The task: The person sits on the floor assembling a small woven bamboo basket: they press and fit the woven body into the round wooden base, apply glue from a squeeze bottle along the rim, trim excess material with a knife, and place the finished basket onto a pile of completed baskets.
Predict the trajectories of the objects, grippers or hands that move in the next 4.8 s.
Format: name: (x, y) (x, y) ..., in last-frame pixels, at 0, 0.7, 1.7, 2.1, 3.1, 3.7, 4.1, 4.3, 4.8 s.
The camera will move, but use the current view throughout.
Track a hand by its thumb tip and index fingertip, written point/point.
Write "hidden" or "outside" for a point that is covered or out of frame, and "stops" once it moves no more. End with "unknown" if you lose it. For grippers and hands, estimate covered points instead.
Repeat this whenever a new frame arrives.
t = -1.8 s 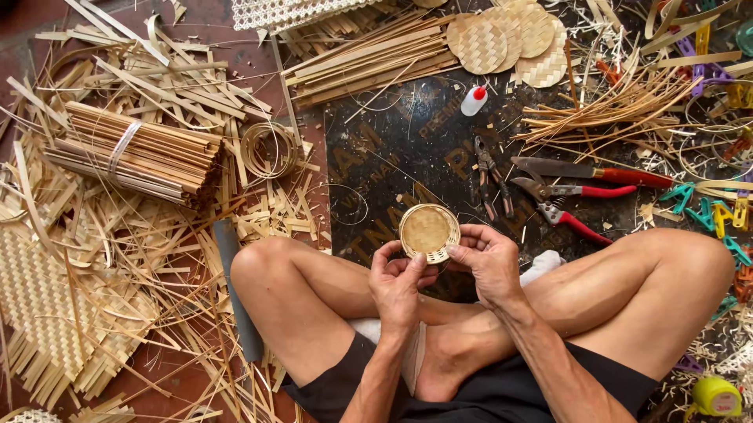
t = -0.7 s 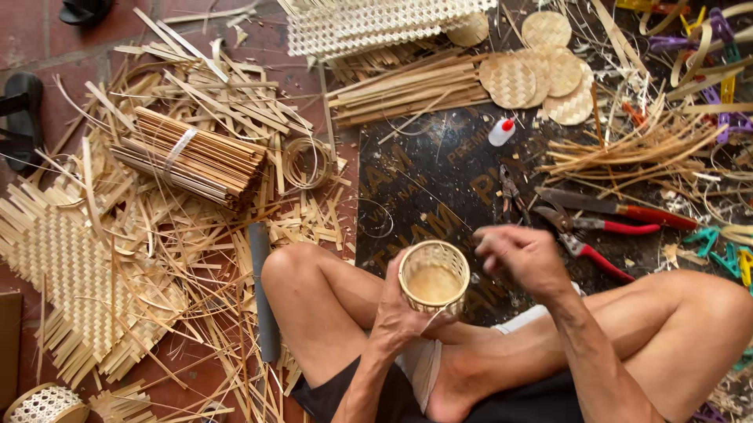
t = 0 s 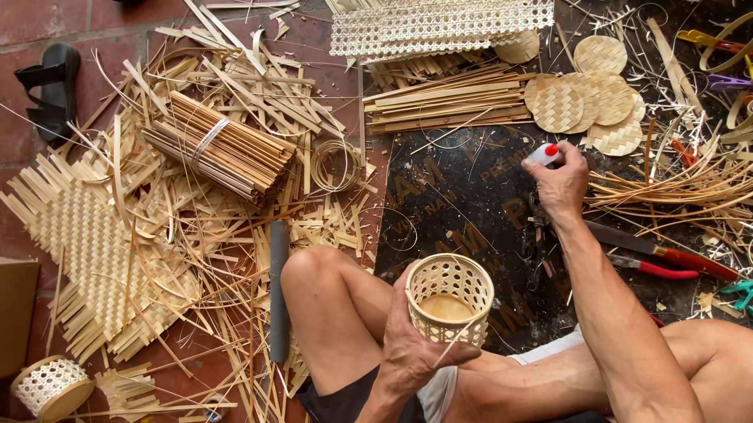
small woven bamboo basket: (448, 301) (498, 302) (501, 317) (506, 320) (503, 329) (501, 329) (494, 323) stops
left hand: (477, 354)/(421, 263) (481, 364)/(472, 328) (488, 327)/(488, 319) (492, 331)/(492, 321) (490, 346)/(488, 336) (489, 348)/(487, 340) (484, 346)/(480, 319) (487, 347)/(485, 320) (483, 345)/(484, 325)
right hand: (518, 154)/(554, 133) (541, 303)/(547, 295) (490, 315)/(488, 314) (494, 318)/(494, 315) (487, 329)/(490, 322) (487, 328)/(489, 322) (482, 324)/(478, 327) (487, 319)/(486, 320) (480, 318)/(479, 316)

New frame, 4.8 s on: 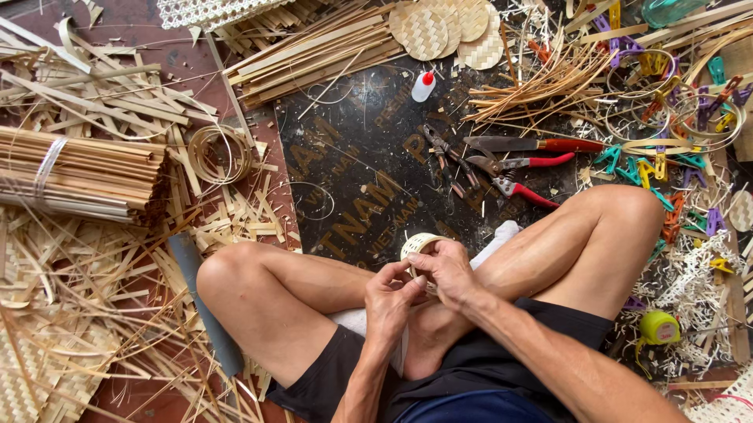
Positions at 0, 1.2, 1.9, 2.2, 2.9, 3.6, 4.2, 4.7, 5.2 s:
left hand: (420, 277)/(416, 260) (398, 260)/(402, 260) (397, 270)/(396, 274) (396, 263)/(397, 265) (404, 263)/(403, 269) (406, 268)/(402, 260) (421, 275)/(418, 271) (431, 284)/(425, 282) (426, 284)/(420, 281)
right hand: (411, 256)/(411, 254) (413, 285)/(415, 281) (410, 298)/(414, 288) (404, 285)/(408, 284) (410, 253)/(403, 256) (417, 245)/(413, 233) (434, 263)/(435, 253) (440, 277)/(440, 259) (431, 278)/(428, 259)

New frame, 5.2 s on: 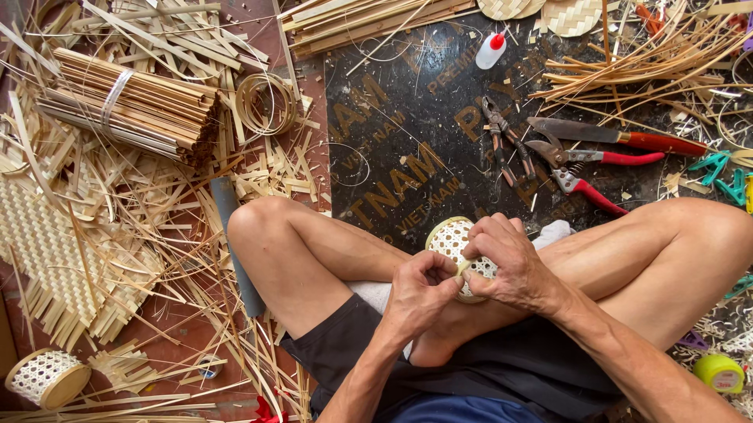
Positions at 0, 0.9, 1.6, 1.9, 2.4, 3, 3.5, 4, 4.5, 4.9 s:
small woven bamboo basket: (462, 257) (458, 257) (463, 250) (455, 246) (434, 259) (417, 264) (408, 234) (412, 227) (421, 255) (451, 305)
white glue bottle with red cap: (491, 51) (491, 51) (491, 51) (491, 51) (491, 51) (491, 51) (491, 51) (491, 36) (501, 124) (530, 285)
left hand: (461, 280)/(456, 274) (446, 273)/(443, 268) (429, 251)/(431, 232) (451, 295)/(418, 216) (450, 316)/(409, 216) (410, 299)/(409, 223) (438, 280)/(367, 206) (444, 277)/(374, 195) (452, 299)/(375, 205) (469, 325)/(407, 248)
right hand: (468, 275)/(469, 255) (453, 270)/(453, 252) (464, 224)/(461, 216) (474, 213)/(466, 209) (520, 113)/(520, 104) (499, 167)/(486, 161) (472, 222)/(460, 210) (472, 57)/(524, 6) (513, 154)/(527, 107) (558, 290)/(556, 223)

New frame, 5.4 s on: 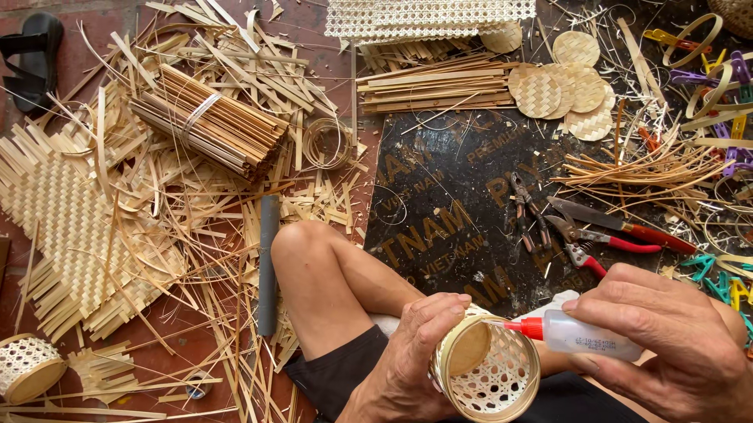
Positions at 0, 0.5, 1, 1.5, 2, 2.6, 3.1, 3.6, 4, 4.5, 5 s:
small woven bamboo basket: (485, 365) (480, 363) (478, 359) (477, 357) (475, 353) (461, 334) (458, 336) (447, 322) (463, 333) (469, 335) (475, 336)
white glue bottle with red cap: (582, 335) (578, 332) (583, 330) (580, 328) (573, 325) (580, 341) (572, 355) (620, 368) (580, 402) (567, 404) (564, 402)
left hand: (490, 394)/(459, 307) (488, 400)/(451, 304) (487, 391)/(447, 298) (489, 399)/(445, 299) (495, 397)/(446, 295) (482, 355)/(413, 296) (486, 354)/(410, 303) (465, 333)/(397, 286) (474, 350)/(419, 282) (485, 358)/(431, 285) (489, 365)/(438, 285)
right hand: (572, 363)/(572, 297) (571, 359)/(571, 297) (569, 350)/(579, 294) (569, 346)/(579, 292) (561, 346)/(570, 294) (561, 350)/(584, 314) (556, 357)/(578, 327) (569, 352)/(541, 303) (579, 400)/(528, 360) (558, 422)/(553, 369) outside/(552, 371)

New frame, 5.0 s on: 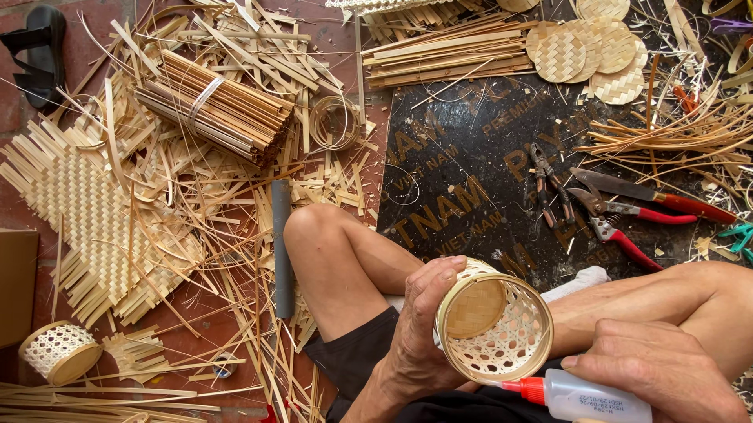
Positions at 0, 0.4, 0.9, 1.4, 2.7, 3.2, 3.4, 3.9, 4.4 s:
small woven bamboo basket: (492, 323) (502, 334) (513, 345) (513, 346) (476, 359) (441, 308) (459, 311) (478, 317) (483, 317)
white glue bottle with red cap: (587, 399) (587, 398) (579, 370) (576, 370) (635, 375) (645, 394) (614, 387) (604, 388) (611, 385)
left hand: (507, 352)/(451, 272) (516, 376)/(474, 275) (521, 395)/(486, 288) (521, 396)/(487, 290) (468, 395)/(449, 276) (457, 373)/(431, 258) (464, 371)/(444, 260) (472, 382)/(462, 262) (494, 378)/(460, 261)
right hand: (581, 413)/(575, 360) (575, 410)/(570, 358) (566, 383)/(572, 332) (565, 384)/(569, 338) (620, 388)/(627, 337) (637, 414)/(641, 356) (604, 405)/(605, 349) (592, 404)/(592, 357) (596, 396)/(596, 349)

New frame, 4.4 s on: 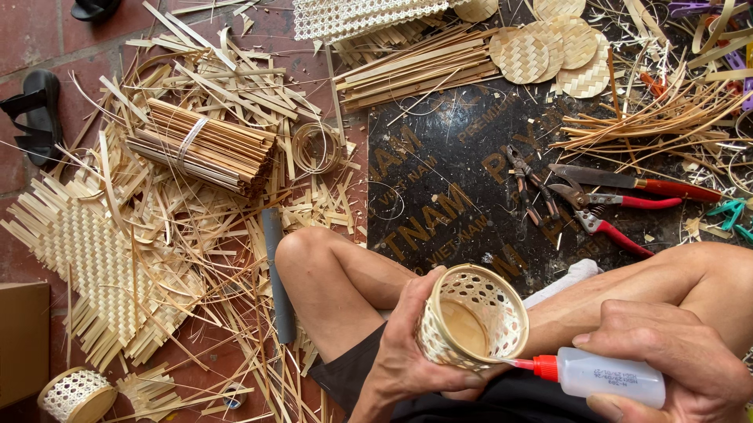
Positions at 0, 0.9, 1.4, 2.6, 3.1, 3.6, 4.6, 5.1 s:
small woven bamboo basket: (472, 320) (485, 323) (485, 326) (444, 265) (493, 310) (492, 318) (490, 321) (436, 242)
white glue bottle with red cap: (601, 376) (587, 354) (583, 356) (542, 264) (547, 265) (547, 271) (555, 264) (488, 198)
left hand: (489, 381)/(445, 266) (508, 360)/(452, 280) (505, 366)/(456, 283) (474, 309)/(416, 239) (516, 337)/(444, 266) (505, 341)/(439, 286) (505, 359)/(446, 313) (463, 271)/(405, 211)
right hand: (588, 389)/(583, 341) (583, 374)/(575, 322) (572, 368)/(570, 324) (567, 278)/(538, 251) (576, 274)/(533, 255) (576, 280)/(533, 259) (581, 276)/(536, 250) (504, 201)/(480, 194)

